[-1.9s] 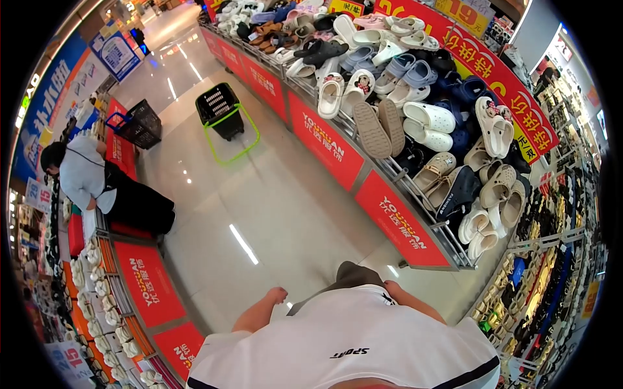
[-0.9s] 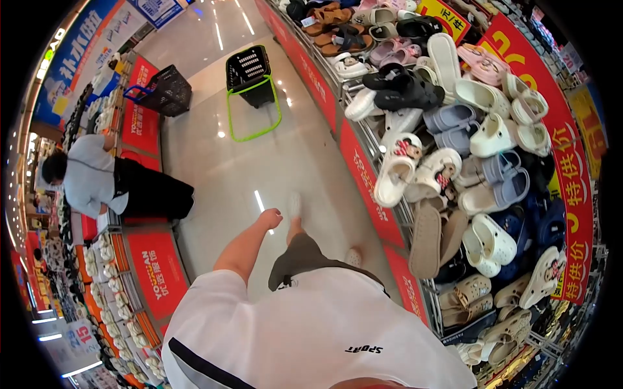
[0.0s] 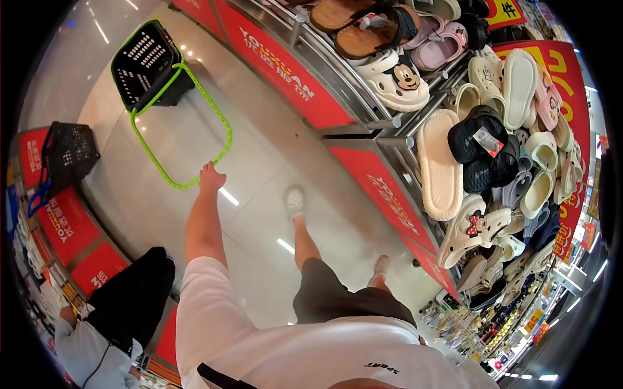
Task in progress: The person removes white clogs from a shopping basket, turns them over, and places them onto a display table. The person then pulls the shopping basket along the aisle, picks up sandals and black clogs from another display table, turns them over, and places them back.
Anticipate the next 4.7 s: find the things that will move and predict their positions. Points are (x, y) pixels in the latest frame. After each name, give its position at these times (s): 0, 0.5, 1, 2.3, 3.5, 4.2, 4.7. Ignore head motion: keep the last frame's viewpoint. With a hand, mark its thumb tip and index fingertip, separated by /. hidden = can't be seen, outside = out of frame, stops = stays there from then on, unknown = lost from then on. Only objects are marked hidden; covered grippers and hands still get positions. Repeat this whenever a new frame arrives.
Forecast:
pair of black clogs: (490, 297) (490, 297) (490, 297) (490, 297) (503, 301) (517, 305) (519, 307)
left hand: (224, 176)/(211, 162) (287, 221)/(280, 214) (354, 283)/(340, 281) (478, 311)/(481, 303) (497, 314)/(497, 308) (512, 315)/(518, 298) (515, 318)/(522, 298)
right hand: (410, 299)/(408, 301) (396, 303)/(393, 304) (391, 324)/(386, 323) (421, 329)/(418, 329) (452, 316)/(450, 315) (509, 323)/(516, 312) (510, 325)/(517, 315)

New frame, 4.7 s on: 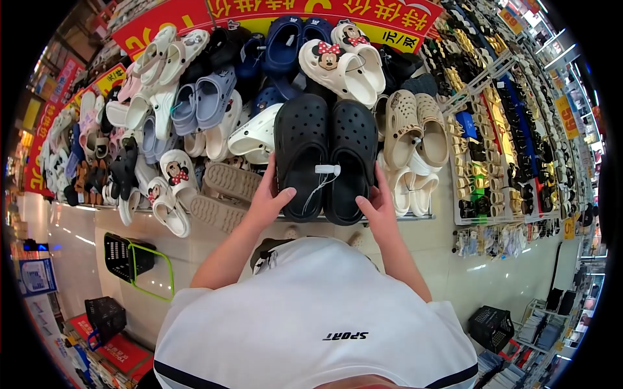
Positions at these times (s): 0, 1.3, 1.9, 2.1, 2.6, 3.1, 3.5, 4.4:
pair of black clogs: (325, 158) (274, 174) (273, 189) (270, 197) (274, 203) (286, 206) (292, 215) (303, 200)
left hand: (295, 189)/(276, 154) (222, 208)/(219, 168) (222, 215)/(208, 195) (215, 213)/(203, 194) (221, 206)/(212, 185) (243, 193)/(225, 169) (253, 204)/(242, 177) (267, 208)/(270, 196)
right hand: (358, 199)/(376, 163) (331, 232)/(330, 190) (331, 212)/(328, 171) (333, 213)/(327, 171) (341, 221)/(334, 176) (359, 205)/(341, 192) (335, 226)/(343, 207) (341, 220)/(348, 201)

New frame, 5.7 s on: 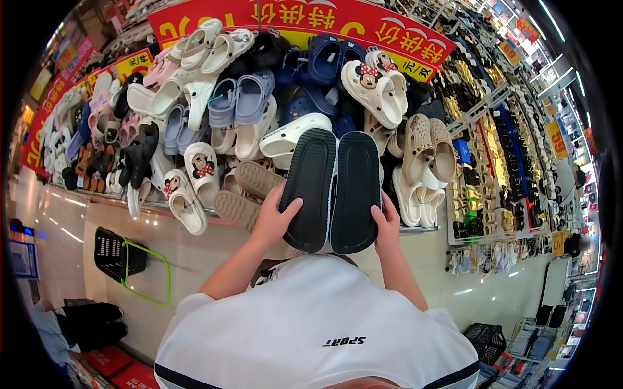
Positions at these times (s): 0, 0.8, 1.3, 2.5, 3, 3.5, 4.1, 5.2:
pair of black clogs: (331, 192) (330, 187) (328, 186) (352, 182) (364, 181) (364, 186) (369, 182) (382, 196)
left hand: (299, 201)/(293, 183) (299, 200)/(292, 178) (298, 199)/(289, 174) (318, 193)/(312, 166) (330, 192)/(324, 164) (327, 190)/(327, 165) (327, 198)/(332, 180) (363, 218)/(359, 186)
right hand: (373, 206)/(375, 189) (371, 205)/(376, 186) (370, 204)/(374, 185) (391, 207)/(399, 186) (401, 209)/(410, 187) (394, 214)/(397, 205) (397, 211)/(411, 194) (401, 232)/(415, 208)

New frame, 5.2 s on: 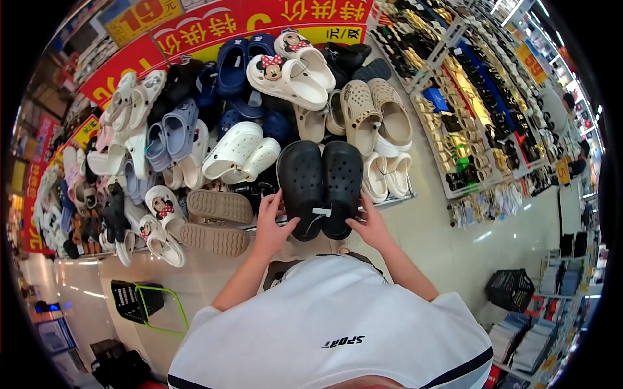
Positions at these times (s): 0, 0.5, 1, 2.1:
pair of black clogs: (320, 188) (315, 183) (313, 199) (312, 173)
left hand: (297, 220)/(282, 190) (301, 210)/(285, 190) (302, 227)/(285, 209) (281, 279)/(277, 280)
right hand: (350, 221)/(362, 190) (344, 206)/(351, 181) (347, 214)/(350, 188) (364, 219)/(362, 212)

